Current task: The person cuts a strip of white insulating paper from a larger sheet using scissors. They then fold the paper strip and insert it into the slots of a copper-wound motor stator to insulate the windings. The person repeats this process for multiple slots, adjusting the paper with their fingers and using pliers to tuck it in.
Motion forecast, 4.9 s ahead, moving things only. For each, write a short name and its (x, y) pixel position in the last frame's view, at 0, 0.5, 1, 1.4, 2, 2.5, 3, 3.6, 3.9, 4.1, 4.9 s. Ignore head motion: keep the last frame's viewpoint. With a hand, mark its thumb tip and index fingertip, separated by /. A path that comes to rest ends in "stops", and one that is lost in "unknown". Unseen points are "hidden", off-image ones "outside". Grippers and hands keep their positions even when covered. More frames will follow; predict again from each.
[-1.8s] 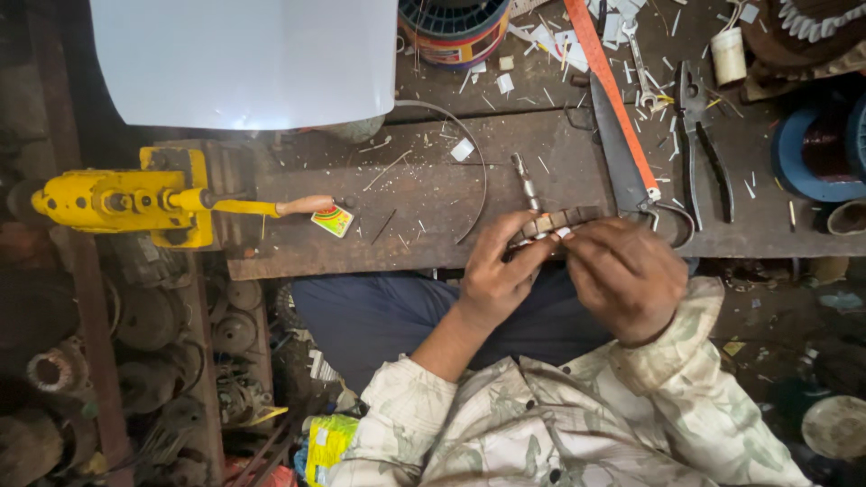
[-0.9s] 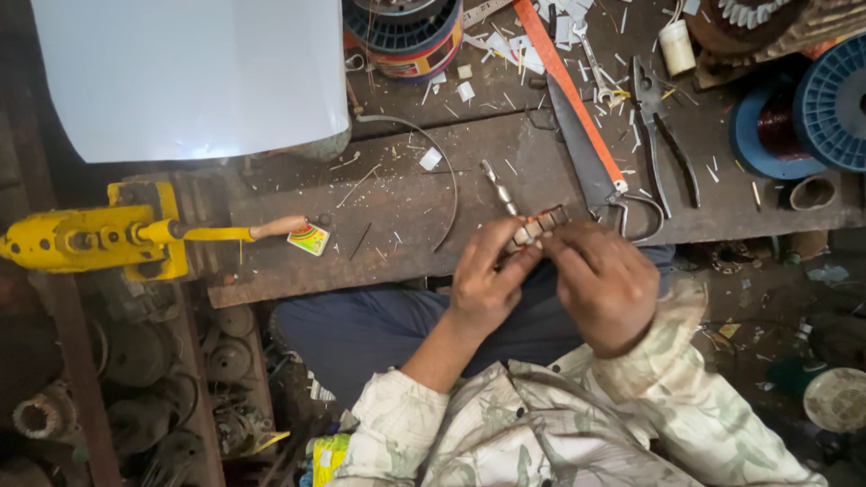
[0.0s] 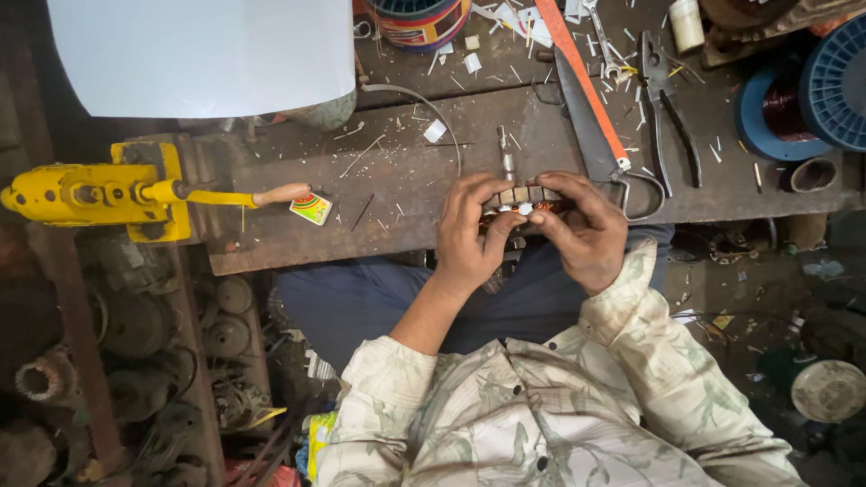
copper-wound motor stator with shaft: (521, 202) (535, 197) (532, 193) (534, 192) (531, 196) stops
small white insulating paper piece: (525, 208) (541, 205) (542, 197) (545, 196) (544, 202) (547, 212) (550, 209) (550, 207) (551, 209) (550, 207) hidden
left hand: (522, 213)/(502, 183) (533, 210)/(520, 178) (531, 210)/(530, 175) (532, 209)/(532, 173) (531, 213)/(530, 177) (534, 216)/(535, 184) (537, 218)/(537, 184) (541, 219)/(538, 184) (543, 218)/(541, 183) (542, 217)/(540, 182) (536, 214)/(537, 180)
right hand: (534, 217)/(543, 183) (552, 212)/(561, 204) (551, 213)/(556, 200) (556, 209)/(554, 200) (552, 219)/(556, 208) (554, 226)/(559, 218) (560, 221)/(565, 212) (560, 225)/(564, 211) (561, 222)/(565, 210) (559, 221)/(563, 210) (554, 218)/(553, 206)

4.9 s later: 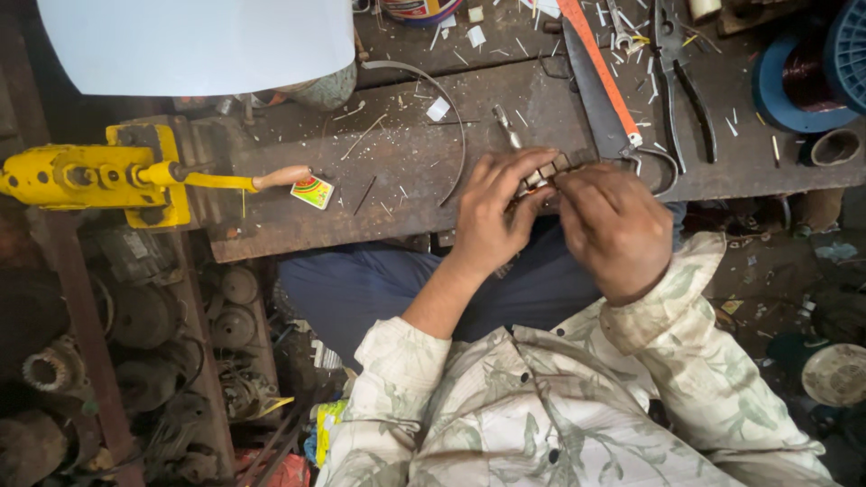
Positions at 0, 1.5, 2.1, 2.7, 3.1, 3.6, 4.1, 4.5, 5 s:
copper-wound motor stator with shaft: (545, 173) (525, 170) (522, 187) (503, 168) (498, 167) (500, 168) (494, 160) (497, 157) (496, 148)
small white insulating paper piece: hidden (520, 183) (558, 200) (543, 189) (519, 185) hidden hidden hidden hidden
left hand: (547, 190)/(547, 152) (533, 194)/(521, 153) (515, 193)/(508, 142) (502, 189)/(506, 145) (503, 187)/(506, 138) (509, 183)/(509, 139) (496, 174)/(487, 162) (498, 169)/(485, 159) (486, 162)/(486, 147)
right hand: (565, 192)/(565, 179) (548, 196)/(542, 179) (567, 209)/(569, 197) (552, 192)/(552, 166) (529, 182)/(525, 162) (531, 184)/(526, 168) (525, 188)/(521, 164) (522, 185)/(518, 161) (522, 180)/(517, 152)

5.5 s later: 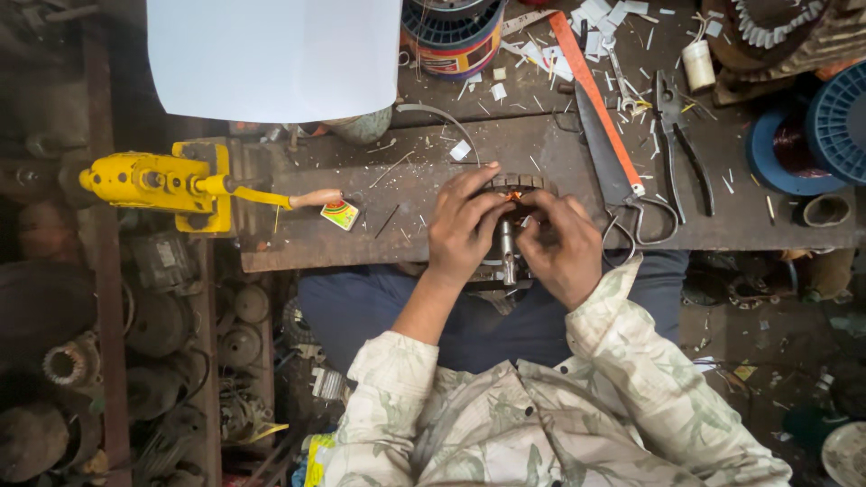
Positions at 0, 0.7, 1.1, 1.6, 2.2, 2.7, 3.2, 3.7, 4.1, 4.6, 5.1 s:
copper-wound motor stator with shaft: (513, 192) (512, 196) (509, 196) (508, 192) (503, 191) (505, 188) (505, 191) (504, 203) (513, 210) (509, 204) (515, 211)
left hand: (507, 204)/(498, 196) (496, 206)/(493, 199) (496, 205)/(488, 198) (492, 204)/(491, 192) (484, 200)/(482, 190) (479, 197)/(485, 190) (481, 199)/(484, 189) (489, 220)/(495, 210) (501, 234)/(509, 218) (500, 224)/(505, 215) (507, 235)/(512, 224)
right hand: (531, 221)/(530, 196) (523, 228)/(522, 199) (522, 227)/(522, 200) (523, 226)/(521, 196) (517, 223)/(514, 195) (518, 224)/(515, 195) (526, 227)/(526, 199) (541, 223)/(547, 214) (527, 230)/(529, 222) (532, 232)/(531, 219) (537, 230)/(537, 218)

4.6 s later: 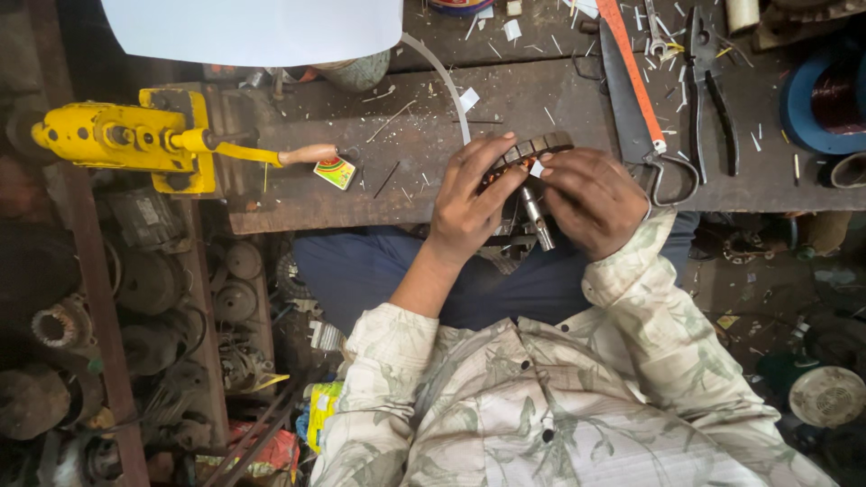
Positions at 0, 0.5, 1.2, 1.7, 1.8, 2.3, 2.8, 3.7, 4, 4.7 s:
copper-wound motor stator with shaft: (525, 154) (531, 163) (538, 170) (536, 154) (532, 156) (532, 166) (540, 162) (536, 165) (548, 157) (553, 142)
left hand: (513, 177)/(520, 167) (520, 190)/(527, 177) (530, 199)/(538, 181) (523, 179)/(533, 161) (528, 178)/(526, 148) (536, 185)/(526, 147) (538, 178)/(533, 146) (535, 185)/(536, 145) (533, 177)/(549, 132) (547, 166)/(552, 124)
right hand: (549, 187)/(550, 171) (555, 185)/(556, 171) (554, 190)/(557, 177) (559, 180)/(563, 162) (556, 177)/(575, 152) (547, 185)/(557, 144) (550, 175)/(560, 143) (546, 177)/(568, 144) (550, 178)/(570, 171) (567, 165)/(572, 151)

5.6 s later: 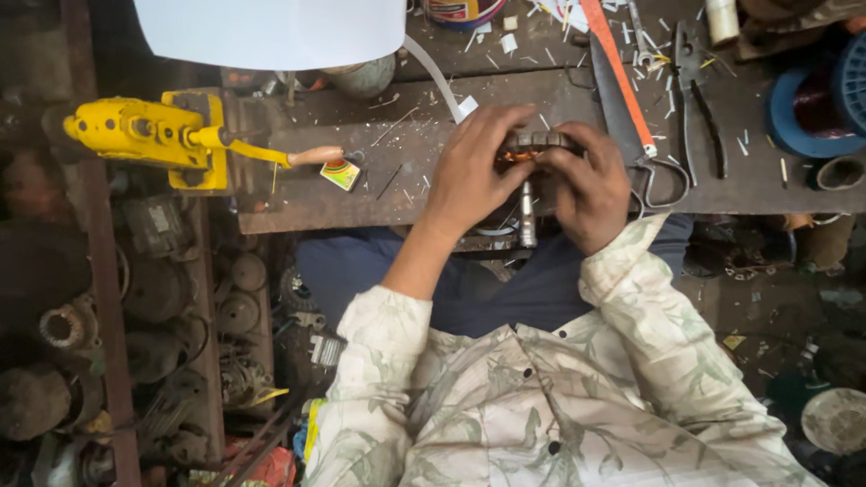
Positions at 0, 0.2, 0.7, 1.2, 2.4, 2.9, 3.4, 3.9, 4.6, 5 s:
copper-wound motor stator with shaft: (533, 146) (534, 154) (531, 152) (531, 153) (547, 165) (565, 147) (556, 150) (556, 138) (553, 146) (557, 152)
left hand: (529, 167)/(523, 120) (526, 166)/(511, 144) (524, 161)/(512, 148) (518, 171)/(519, 157) (540, 213)/(527, 160) (546, 152)/(536, 110) (549, 159)/(550, 97) (548, 154)/(570, 111) (550, 159)/(571, 116) (554, 161)/(559, 102)
right hand: (561, 173)/(547, 156) (551, 178)/(540, 160) (550, 174)/(541, 157) (559, 182)/(544, 163) (579, 154)/(568, 135) (606, 103)/(578, 106) (604, 128)/(611, 107) (568, 146)/(582, 130) (576, 153)/(579, 137) (591, 157)/(594, 137)

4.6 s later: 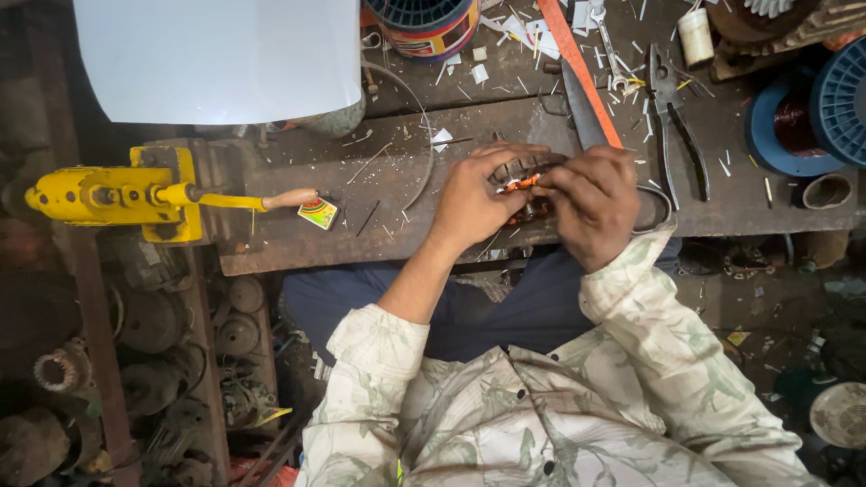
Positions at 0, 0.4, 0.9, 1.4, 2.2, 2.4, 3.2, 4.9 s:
large metal scissors: (593, 135) (593, 135) (614, 164) (667, 163) (672, 166) (660, 157) (631, 98) hidden
left hand: (526, 196)/(543, 154) (530, 197)/(531, 141) (504, 158)/(515, 138) (536, 196)/(522, 142) (541, 176)/(529, 145) stops
right hand: (551, 190)/(552, 177) (566, 194)/(566, 177) (608, 157)/(623, 135) (647, 170)/(680, 122) (658, 171)/(677, 169) (654, 163)/(677, 157) (654, 117)/(642, 94) unknown

